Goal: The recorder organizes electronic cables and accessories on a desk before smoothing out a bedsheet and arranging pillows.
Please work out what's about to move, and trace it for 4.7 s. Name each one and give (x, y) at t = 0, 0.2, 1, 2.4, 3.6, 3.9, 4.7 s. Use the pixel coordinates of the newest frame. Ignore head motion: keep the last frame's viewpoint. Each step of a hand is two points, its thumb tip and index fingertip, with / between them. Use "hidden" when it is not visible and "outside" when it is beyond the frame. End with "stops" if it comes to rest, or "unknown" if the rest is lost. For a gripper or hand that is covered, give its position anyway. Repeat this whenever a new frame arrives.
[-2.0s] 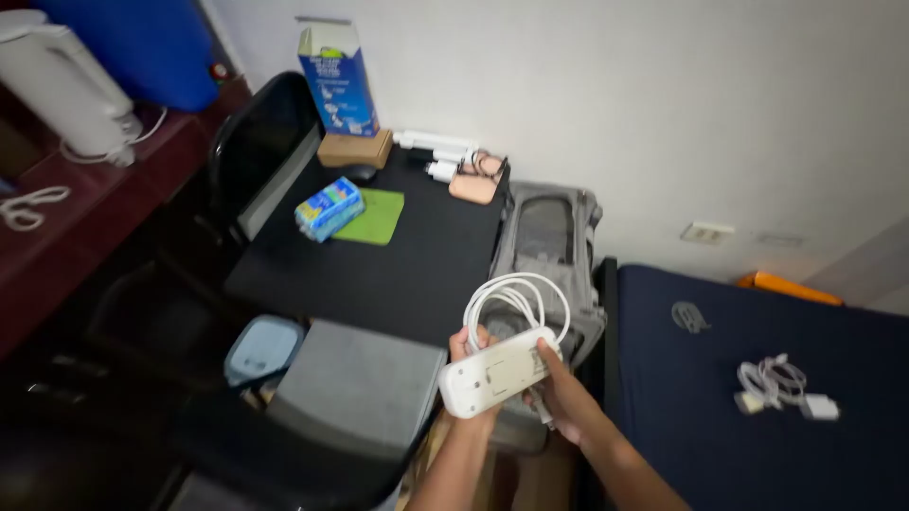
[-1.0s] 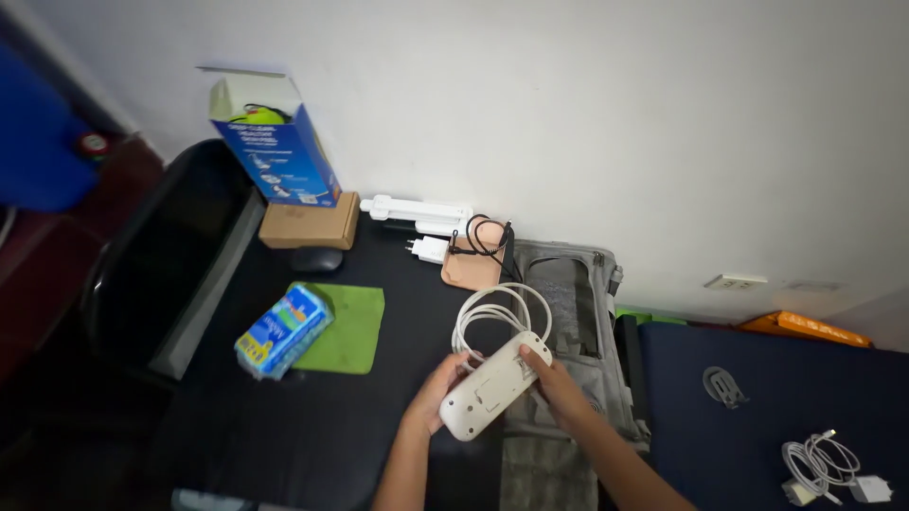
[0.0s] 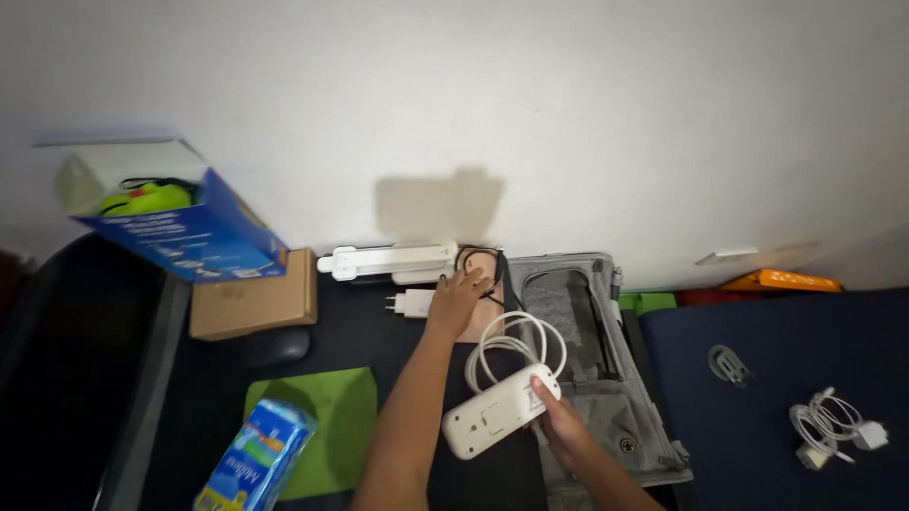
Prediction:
white power strip with coiled cord: (500, 409) (497, 415) (490, 418) (475, 425) (498, 340) (477, 322) (461, 321)
white charger with black cable: (426, 301) (430, 301) (461, 287) (582, 258) (271, 456) (274, 466) (357, 416)
left hand: (471, 296)/(486, 280) (469, 294)/(472, 292) (503, 287)/(516, 281) (562, 269)/(579, 259) (213, 478)/(219, 454) (240, 480)/(235, 460) (331, 424)/(343, 396)
right hand: (537, 380)/(519, 389) (526, 386)/(513, 397) (512, 388)/(505, 397) (493, 389)/(491, 393) (513, 299)/(506, 309) (483, 285)/(495, 281) (476, 289)/(507, 272)

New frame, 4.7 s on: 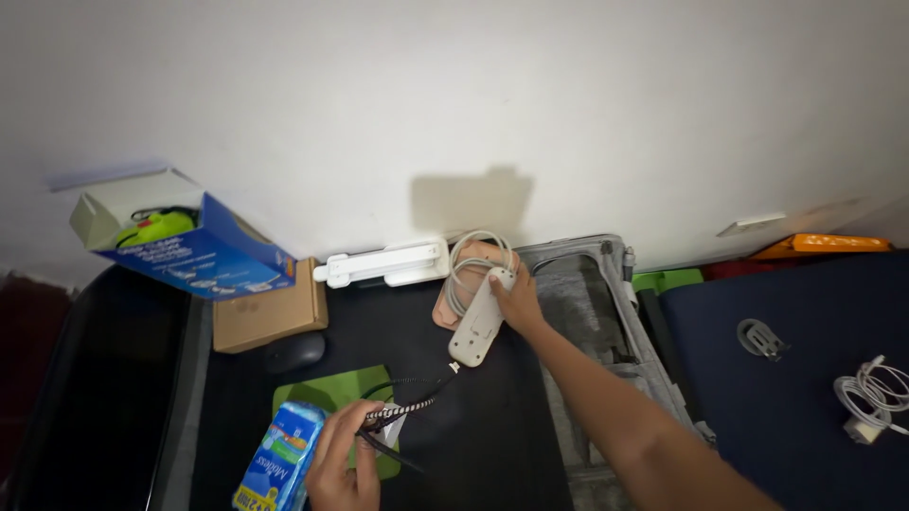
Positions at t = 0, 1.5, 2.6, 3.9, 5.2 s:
white charger with black cable: (388, 420) (874, 447) outside outside outside
left hand: (363, 430)/(371, 402) (845, 320)/(823, 329) outside outside outside
right hand: (492, 281)/(522, 259) (894, 413)/(880, 380) outside outside outside

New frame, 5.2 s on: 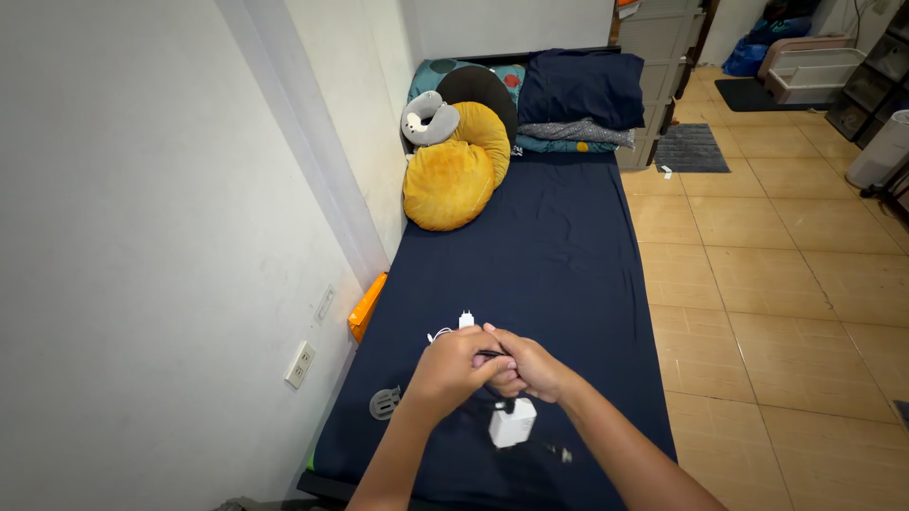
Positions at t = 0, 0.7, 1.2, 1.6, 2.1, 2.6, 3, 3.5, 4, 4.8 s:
white charger with black cable: (511, 416) (534, 384) (495, 319) (495, 386) (495, 389) (482, 350) (465, 362) (420, 459) outside outside
left hand: (510, 363)/(500, 358) (419, 323)/(431, 334) (510, 398)/(503, 389) (481, 335)/(472, 326) (456, 319)/(458, 306) (451, 325)/(462, 326) (445, 367)/(440, 326) (382, 446)/(391, 437) outside outside
right hand: (492, 323)/(480, 362) (518, 291)/(524, 320) (476, 321)/(482, 335) (495, 314)/(504, 357) (489, 322)/(487, 338) (470, 313)/(474, 328) (459, 311)/(465, 329) (428, 387)/(417, 401) outside outside

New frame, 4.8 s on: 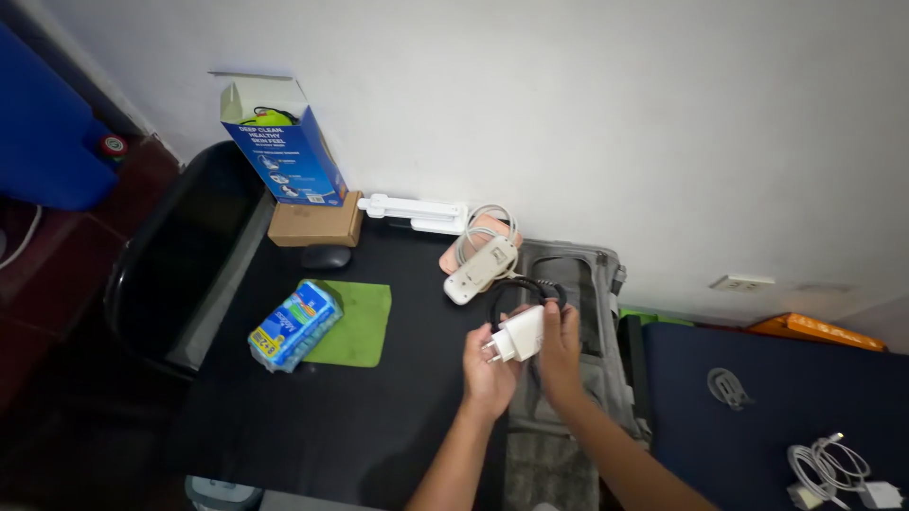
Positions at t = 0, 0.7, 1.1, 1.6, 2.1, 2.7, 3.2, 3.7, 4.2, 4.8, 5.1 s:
white power strip with coiled cord: (481, 267) (481, 267) (444, 270) (442, 273) (444, 268) (449, 276) (452, 270) (425, 268) stops
white charger with black cable: (523, 324) (375, 258) (373, 259) (371, 258) stops
left hand: (486, 322)/(520, 310) (374, 269)/(368, 272) (372, 267)/(373, 269) (374, 265)/(348, 261) (429, 277)/(413, 263) (431, 284)/(408, 279) (432, 283)/(416, 260) (557, 296)/(559, 275) (682, 403)/(681, 390) (713, 465)/(707, 448) (723, 465)/(712, 450)
right hand: (553, 308)/(545, 311) (463, 262)/(478, 256) (448, 278)/(474, 273) (460, 265)/(469, 267) (457, 268)/(474, 267) (463, 268)/(475, 259) (471, 271)/(494, 266) (674, 356)/(689, 351) outside outside (757, 492)/(739, 510)

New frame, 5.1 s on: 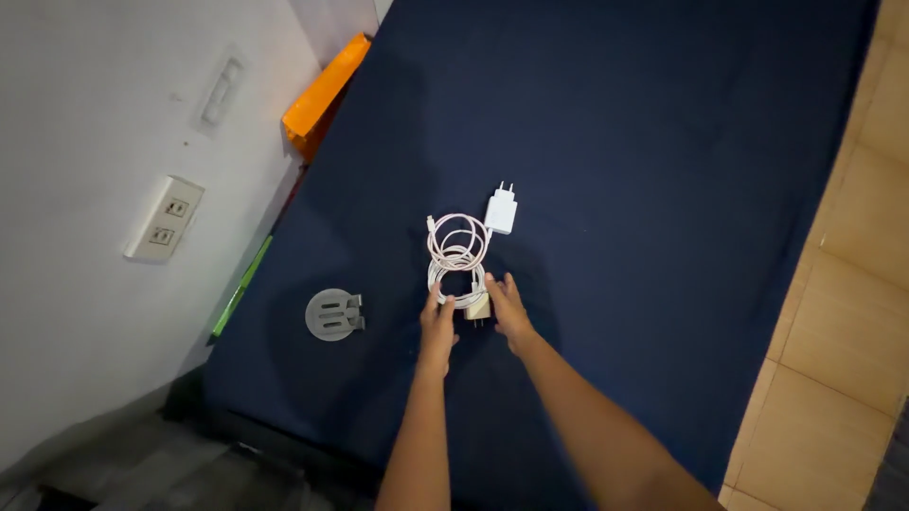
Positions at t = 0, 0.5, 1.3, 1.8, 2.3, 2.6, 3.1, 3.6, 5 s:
cream charger with coiled white cable: (460, 285) (462, 353) outside outside outside outside outside outside outside
round grey folding stand: (334, 314) (334, 314) (334, 314) (334, 314) (334, 314) (334, 314) (334, 314) (334, 314) (351, 372)
left hand: (451, 297)/(438, 283) (469, 385)/(464, 372) outside outside outside outside outside outside (334, 392)/(310, 381)
right hand: (489, 275)/(508, 277) (474, 375)/(473, 372) outside outside outside outside outside outside (372, 369)/(411, 342)

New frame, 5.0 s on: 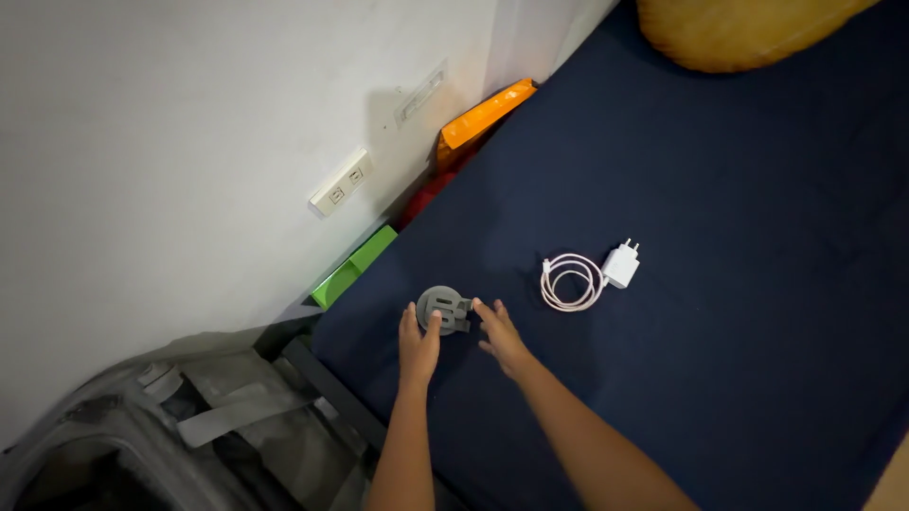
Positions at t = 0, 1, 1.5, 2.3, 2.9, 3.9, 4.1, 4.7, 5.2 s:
round grey folding stand: (443, 309) (448, 303) (429, 311) (142, 487) outside outside outside outside hidden
left hand: (437, 312)/(410, 304) (448, 320)/(443, 319) (420, 337)/(411, 336) outside outside outside outside outside (379, 402)/(371, 368)
right hand: (476, 302)/(499, 302) (460, 317)/(457, 321) (441, 339)/(435, 340) (182, 501)/(187, 509) outside outside outside (253, 472)/(254, 467) (562, 394)/(552, 385)

